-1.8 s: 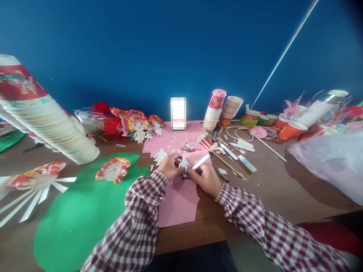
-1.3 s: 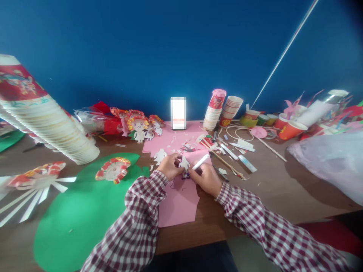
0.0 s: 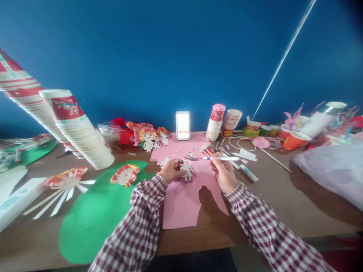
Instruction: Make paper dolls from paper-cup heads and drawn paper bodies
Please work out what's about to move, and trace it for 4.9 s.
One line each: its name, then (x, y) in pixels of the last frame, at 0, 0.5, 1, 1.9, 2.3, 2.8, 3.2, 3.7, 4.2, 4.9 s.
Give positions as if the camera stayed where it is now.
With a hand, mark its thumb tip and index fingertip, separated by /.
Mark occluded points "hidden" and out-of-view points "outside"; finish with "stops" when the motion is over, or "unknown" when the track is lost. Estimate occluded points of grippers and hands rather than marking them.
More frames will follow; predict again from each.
white paper doll body: (187, 170) (187, 168) (187, 169) (182, 162) (150, 177) (110, 195) (112, 200) (103, 206) (116, 206) (138, 194)
paper-cup doll head with red and yellow fringe: (125, 175) (125, 175) (125, 175) (125, 175) (125, 175) (125, 175) (125, 175) (124, 177) (131, 163) (137, 176)
white marker pen: (225, 159) (216, 162) (219, 160) (221, 157) (220, 161) (220, 164) (226, 170) stops
left hand: (187, 172)/(185, 163) (187, 169)/(185, 164) (186, 165)/(186, 163) (183, 162)/(179, 159) (149, 177)/(149, 169) (111, 195)/(110, 185) (112, 199)/(114, 189) (104, 203)/(104, 196) (119, 201)/(120, 194) (139, 183)/(142, 185)
right hand: (213, 157)/(211, 158) (219, 162)/(214, 151) (219, 160)/(214, 155) (225, 161)/(222, 156) (223, 164)/(222, 161) (222, 164)/(220, 160) (176, 170)/(176, 165) (126, 175)/(137, 167) (133, 167)/(137, 163) (147, 176)/(148, 166)

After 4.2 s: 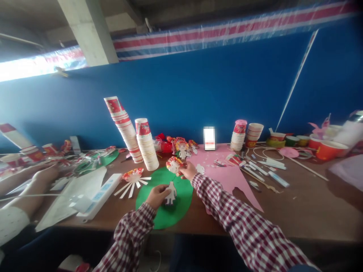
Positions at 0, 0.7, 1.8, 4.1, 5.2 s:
white paper doll body: (171, 193) (183, 187) hidden (198, 193) (199, 189)
paper-cup doll head with red and yellow fringe: (175, 165) (186, 172) (192, 172) (198, 175) (198, 173)
left hand: (174, 190)/(171, 186) (184, 179)/(185, 181) unknown
right hand: (177, 168)/(179, 166) (192, 172)/(192, 165) (196, 180)/(198, 167) (203, 181)/(202, 170) (208, 174)/(208, 172)

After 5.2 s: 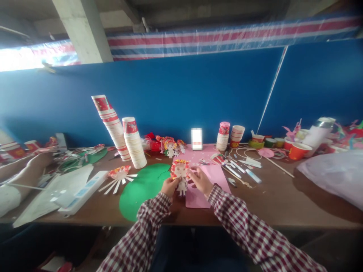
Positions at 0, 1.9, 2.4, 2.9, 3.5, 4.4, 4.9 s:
white paper doll body: (182, 185) (190, 182) (193, 179) (214, 180) (228, 180) (215, 195) (214, 196)
paper-cup doll head with red and yellow fringe: (180, 170) (189, 167) (192, 164) (190, 160) (195, 175) stops
left hand: (181, 176)/(182, 176) (193, 172)/(192, 174) (195, 169)/(194, 170) (190, 165)/(187, 167) (190, 174)/(192, 172) (214, 206)/(219, 194) (214, 208)/(218, 201)
right hand: (188, 170)/(189, 169) (192, 175)/(192, 176) (195, 172)/(195, 171) (212, 174)/(210, 174) (225, 175)/(222, 175) (220, 194)/(215, 186) (254, 173)/(253, 172)

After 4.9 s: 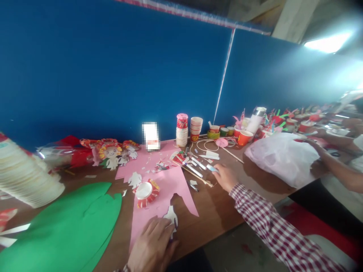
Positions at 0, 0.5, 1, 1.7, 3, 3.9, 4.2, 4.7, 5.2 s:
white paper doll body: (172, 218) (175, 220) (175, 220) (176, 221) (182, 224) stops
white and light blue glue stick: (212, 168) (193, 191) (180, 198) (178, 203) (179, 204) (179, 203) (182, 199) (182, 201) (178, 203)
left hand: (172, 237)/(177, 225) (175, 242)/(179, 230) (178, 243)/(179, 228) (179, 240)/(180, 229) (184, 242)/(183, 223) (185, 244)/(184, 221) stops
right hand: (215, 170)/(214, 169) (193, 193)/(189, 187) (178, 201)/(178, 199) (176, 204)/(176, 202) (177, 206)/(175, 202) (175, 207)/(174, 203) (178, 201)/(177, 197) (178, 203)/(177, 200) (175, 207)/(174, 202)

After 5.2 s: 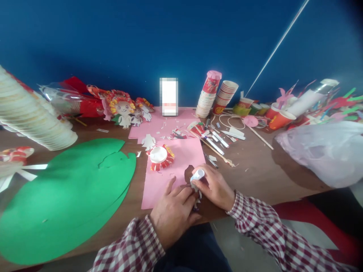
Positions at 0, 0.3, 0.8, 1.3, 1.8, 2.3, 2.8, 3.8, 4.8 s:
paper-cup doll head with red and yellow fringe: (160, 157) (160, 157) (160, 157) (160, 157) (162, 158) (156, 161) (155, 165) (154, 168) (147, 171)
white and light blue glue stick: (197, 176) (200, 175) (207, 165) (213, 164) (217, 167) (203, 164) (174, 166) (165, 173) (151, 170)
left hand: (201, 215)/(200, 195) (201, 215)/(200, 195) (199, 213)/(200, 194) (161, 178)/(167, 167) (150, 158)/(160, 150) (145, 163)/(151, 159) (148, 175)/(153, 168) (151, 181)/(155, 176) (151, 183)/(153, 176)
right hand: (194, 180)/(194, 174) (197, 177)/(196, 172) (205, 168)/(203, 164) (219, 158)/(212, 156) (221, 160)/(215, 159) (208, 159)/(204, 157) (172, 166)/(175, 163) (161, 174)/(164, 169) (149, 177)/(146, 169)

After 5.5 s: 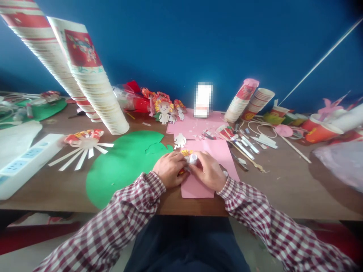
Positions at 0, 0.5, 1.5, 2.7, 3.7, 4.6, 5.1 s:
paper-cup doll head with red and yellow fringe: (185, 162) (186, 162) (185, 162) (186, 161) (197, 156) (184, 187) (185, 186)
white and light blue glue stick: (192, 159) (196, 158) (193, 160) (195, 160) (270, 165) (279, 172) (279, 172)
left hand: (188, 172)/(188, 168) (188, 172)/(188, 168) (189, 172)/(188, 167) (188, 172)/(189, 168) (193, 158)/(196, 158) (179, 195)/(174, 192) (182, 194)/(172, 191)
right hand: (191, 165)/(190, 160) (193, 161)/(194, 158) (192, 164)/(191, 160) (193, 164)/(194, 161) (271, 166)/(271, 166) (229, 189)/(234, 187) (228, 190)/(230, 181)

